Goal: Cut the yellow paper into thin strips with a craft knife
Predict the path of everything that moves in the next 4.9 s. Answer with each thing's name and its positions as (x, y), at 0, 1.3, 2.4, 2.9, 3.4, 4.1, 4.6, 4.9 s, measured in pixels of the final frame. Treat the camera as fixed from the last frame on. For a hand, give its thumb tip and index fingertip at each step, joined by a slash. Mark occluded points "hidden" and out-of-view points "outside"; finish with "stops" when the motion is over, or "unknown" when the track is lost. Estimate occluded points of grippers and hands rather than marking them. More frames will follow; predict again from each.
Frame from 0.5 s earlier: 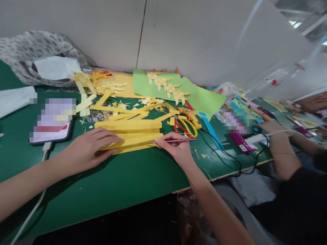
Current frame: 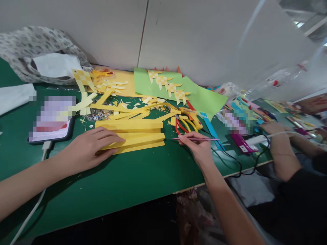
pleated yellow paper sheet: (131, 135) (129, 130) (121, 96) (95, 75) (74, 130) (137, 140) (139, 137) (142, 137)
pink craft knife: (197, 139) (146, 183) (162, 147) (134, 143) (165, 139) (171, 157) (155, 145) (160, 145)
thin yellow paper strip: hidden (137, 159) (143, 133) hidden hidden hidden hidden hidden
left hand: (114, 147)/(123, 141) (110, 138)/(117, 131) (93, 119)/(94, 107) (96, 118)/(107, 110) unknown
right hand: (178, 136)/(181, 139) (133, 178)/(132, 177) (151, 135)/(148, 140) (109, 139)/(133, 135) (143, 134)/(160, 134) (171, 140)/(144, 140) (162, 126)/(133, 150) (140, 145)/(142, 147)

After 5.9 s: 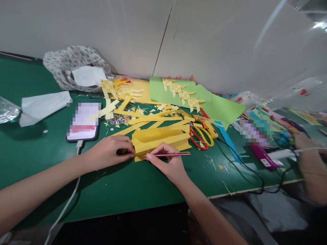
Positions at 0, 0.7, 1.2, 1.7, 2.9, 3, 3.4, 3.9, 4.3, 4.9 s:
pink craft knife: (165, 155) (161, 154) (162, 155) (164, 154) (162, 155) (161, 156) (162, 155) (164, 153) (181, 148) (198, 146)
right hand: (148, 154)/(152, 157) (145, 155)/(149, 157) (146, 156)/(149, 157) (148, 154)/(151, 156) (146, 156)/(150, 157) (146, 156)/(149, 157) (146, 156)/(149, 157) (150, 155)/(153, 156) (165, 150)/(168, 151) (180, 146)/(184, 148)

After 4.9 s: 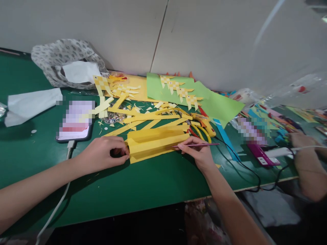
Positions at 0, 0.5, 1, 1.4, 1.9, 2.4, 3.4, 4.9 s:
pink craft knife: (195, 145) (160, 151) (168, 149) (174, 149) (159, 152) (164, 150) (160, 150) (164, 150)
right hand: (177, 146)/(181, 147) (141, 154)/(147, 155) (150, 151)/(155, 153) (155, 151)/(159, 152) (141, 154)/(145, 156) (147, 152)/(151, 153) (141, 153)/(147, 154) (146, 153)/(153, 153)

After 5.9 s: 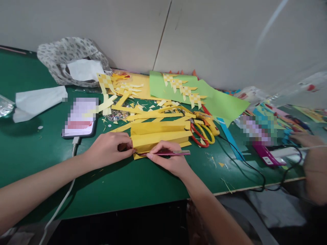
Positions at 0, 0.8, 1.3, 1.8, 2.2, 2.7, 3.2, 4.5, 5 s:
pleated yellow paper sheet: (160, 138) (160, 138) (160, 138) (160, 138) (160, 139) (159, 139) (160, 138) (147, 131) (151, 137)
pink craft knife: (165, 154) (180, 149) (170, 156) (183, 149) (193, 147) (180, 147) (190, 144) (172, 153) (176, 157)
left hand: (133, 149)/(128, 152) (134, 150)/(127, 153) (133, 148)/(126, 151) (134, 149)/(126, 151) (134, 149)/(124, 151) (134, 149)/(125, 151) (134, 149)/(125, 152) (134, 157)/(140, 153) (130, 141)/(134, 128)
right hand: (147, 155)/(152, 157) (159, 150)/(164, 151) (152, 155)/(156, 157) (166, 149)/(171, 150) (176, 146)/(180, 148) (162, 149)/(166, 151) (174, 146)/(178, 146) (156, 149)/(158, 149) (158, 154)/(161, 155)

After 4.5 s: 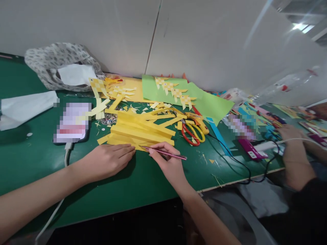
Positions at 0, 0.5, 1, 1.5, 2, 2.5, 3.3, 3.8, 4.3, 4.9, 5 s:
pleated yellow paper sheet: (141, 132) (144, 138) stops
pink craft knife: (165, 152) (168, 156) (167, 148) (162, 147) (173, 144) (176, 144) (178, 144) (175, 143) (184, 142) (190, 142) (190, 142)
left hand: (128, 158)/(135, 154) (124, 143)/(128, 130) (127, 144)/(129, 138) (127, 146)/(128, 142) stops
right hand: (149, 149)/(151, 149) (152, 154)/(155, 155) (152, 147)/(154, 148) (147, 147)/(149, 147) (158, 146)/(159, 145) (161, 145)/(163, 145) (164, 145)/(166, 144) (160, 144)/(163, 145) (169, 143)/(172, 143) (176, 142)/(177, 142) (177, 142)/(178, 142)

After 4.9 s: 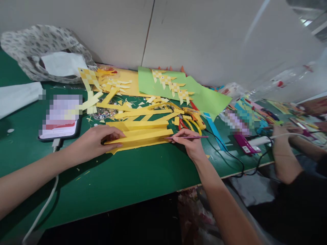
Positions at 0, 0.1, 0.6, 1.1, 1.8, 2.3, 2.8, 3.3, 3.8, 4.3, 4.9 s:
pink craft knife: (187, 137) (187, 137) (176, 143) (171, 142) (183, 139) (186, 139) (181, 144) (181, 143) (177, 142) (172, 143) (179, 142)
left hand: (123, 144)/(122, 139) (123, 144)/(123, 139) (123, 144)/(122, 138) (123, 144)/(122, 138) (123, 144)/(122, 139) (120, 143)/(120, 136) (127, 146)/(130, 136) (138, 143)/(136, 135) stops
right hand: (173, 137)/(174, 138) (173, 138)/(175, 138) (160, 142)/(162, 142) (155, 142)/(157, 142) (167, 139)/(169, 139) (171, 139)/(173, 140) (165, 145)/(168, 145) (166, 143)/(168, 144) (162, 143)/(163, 144) (158, 144)/(160, 144) (166, 142)/(167, 142)

